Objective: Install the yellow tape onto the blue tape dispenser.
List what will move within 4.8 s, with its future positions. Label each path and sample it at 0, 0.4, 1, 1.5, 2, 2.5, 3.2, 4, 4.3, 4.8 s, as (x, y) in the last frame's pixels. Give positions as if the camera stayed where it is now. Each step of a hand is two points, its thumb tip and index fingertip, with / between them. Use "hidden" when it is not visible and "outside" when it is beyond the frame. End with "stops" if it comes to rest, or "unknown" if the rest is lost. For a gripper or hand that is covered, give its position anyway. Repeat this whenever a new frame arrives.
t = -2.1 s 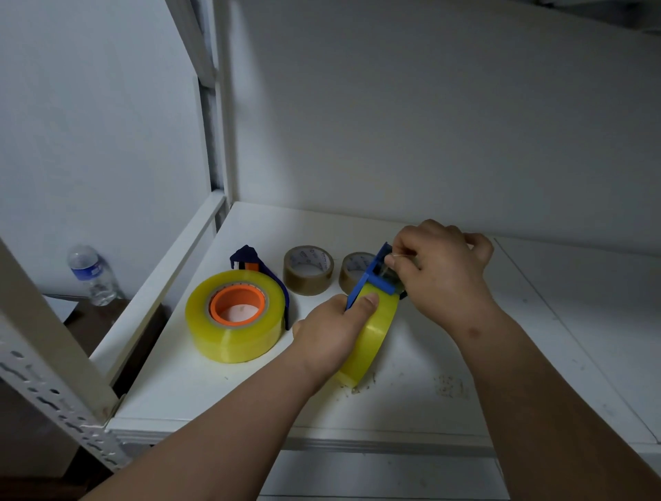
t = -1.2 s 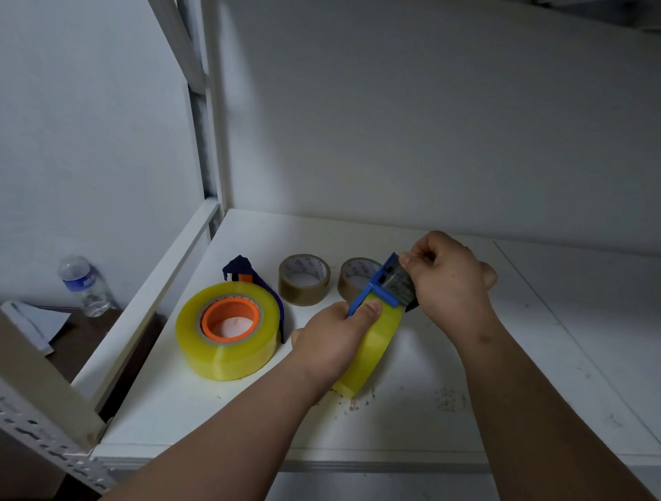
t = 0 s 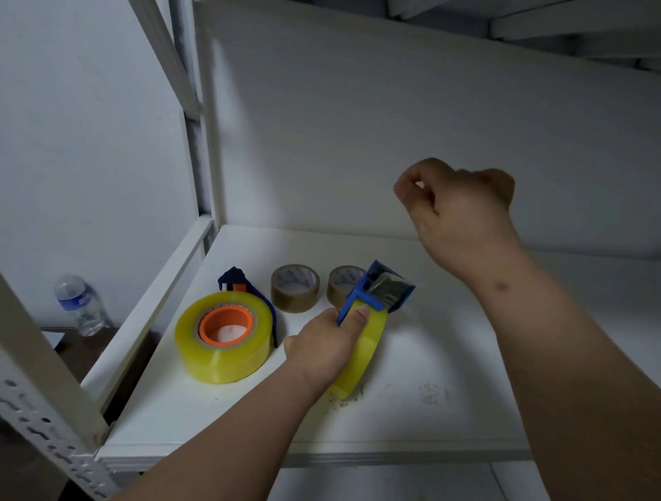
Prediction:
yellow tape roll: (359, 349) (351, 349) (350, 349) (340, 350) (330, 352) (330, 357) (333, 364) (332, 368) (326, 366) (325, 371)
blue tape dispenser: (379, 290) (361, 286) (366, 289) (357, 290) (354, 291) (352, 294) (354, 296) (364, 299) (356, 297) (355, 304)
left hand: (357, 296)/(350, 331) (352, 294)/(345, 326) (356, 290)/(341, 333) (368, 325)/(338, 331) (354, 340)/(346, 320) (351, 321)/(345, 326) (344, 328)/(342, 319) (346, 336)/(344, 330) (353, 325)/(331, 332) (356, 333)/(335, 341)
right hand: (401, 178)/(405, 192) (380, 271)/(382, 269) (393, 252)/(392, 265) (388, 247)/(387, 259) (388, 227)/(389, 238) (389, 217)/(391, 229) (400, 228)/(395, 239) (425, 218)/(422, 232) (400, 221)/(402, 235) (411, 221)/(414, 238)

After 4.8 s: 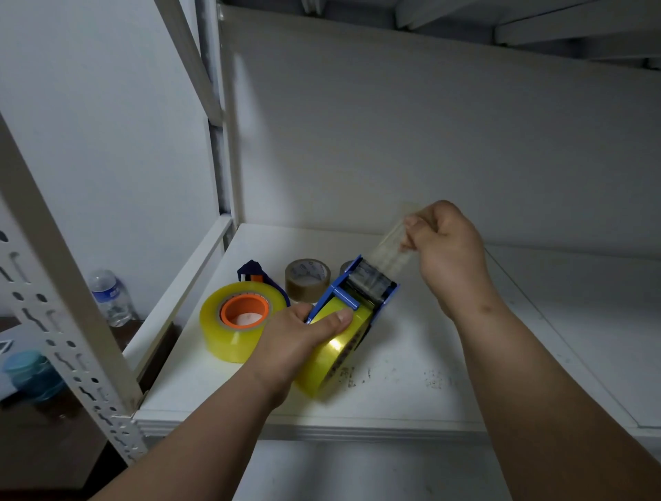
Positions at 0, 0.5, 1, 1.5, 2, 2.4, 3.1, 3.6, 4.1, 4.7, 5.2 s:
yellow tape roll: (333, 347) (345, 356) (348, 353) (347, 357) (343, 347) (339, 348) (337, 346) (334, 371) (333, 374) (335, 378) (333, 384)
blue tape dispenser: (360, 289) (372, 295) (369, 288) (363, 292) (354, 284) (347, 284) (344, 299) (341, 324) (339, 327) (341, 333) (341, 339)
left hand: (360, 313)/(342, 324) (359, 329)/(347, 337) (353, 323)/(360, 320) (351, 326)/(360, 323) (345, 316)/(352, 317) (346, 309)/(342, 317) (350, 339)/(346, 322) (343, 374)/(341, 349) (341, 377)/(342, 350) (343, 383)/(343, 352) (341, 394)/(343, 357)
right hand: (411, 214)/(413, 229) (411, 253)/(413, 266) (383, 289)/(382, 286) (370, 297)/(354, 298) (382, 280)/(364, 291) (375, 277)/(348, 290) (353, 279)/(340, 270) (364, 284)/(344, 291) (348, 292)/(313, 299) (334, 320)/(319, 293) (319, 311)/(311, 299)

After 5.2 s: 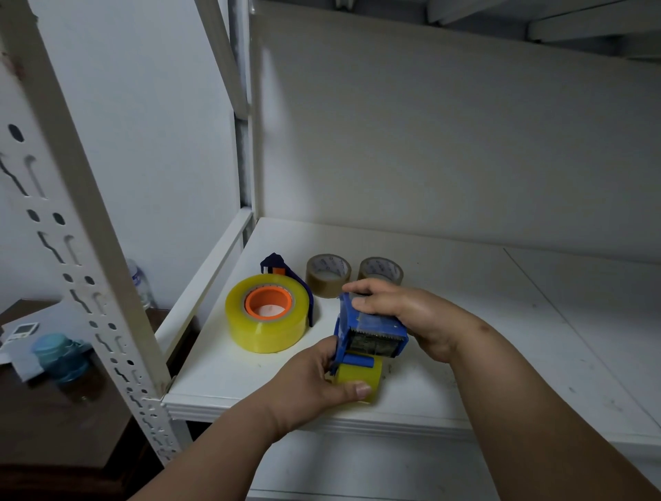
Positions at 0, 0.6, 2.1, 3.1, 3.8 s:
yellow tape roll: (357, 378) (360, 379) (360, 371) (358, 348) (366, 343)
blue tape dispenser: (368, 334) (373, 337) (372, 324) (367, 286) (368, 293)
left hand: (366, 388)/(368, 352) (368, 388)/(367, 353) (371, 377)/(369, 348) (325, 283)/(350, 312) (336, 325)/(337, 300)
right hand: (348, 305)/(338, 293) (348, 292)/(351, 284) (376, 291)/(362, 284) (371, 335)/(379, 303) (379, 322)/(389, 300)

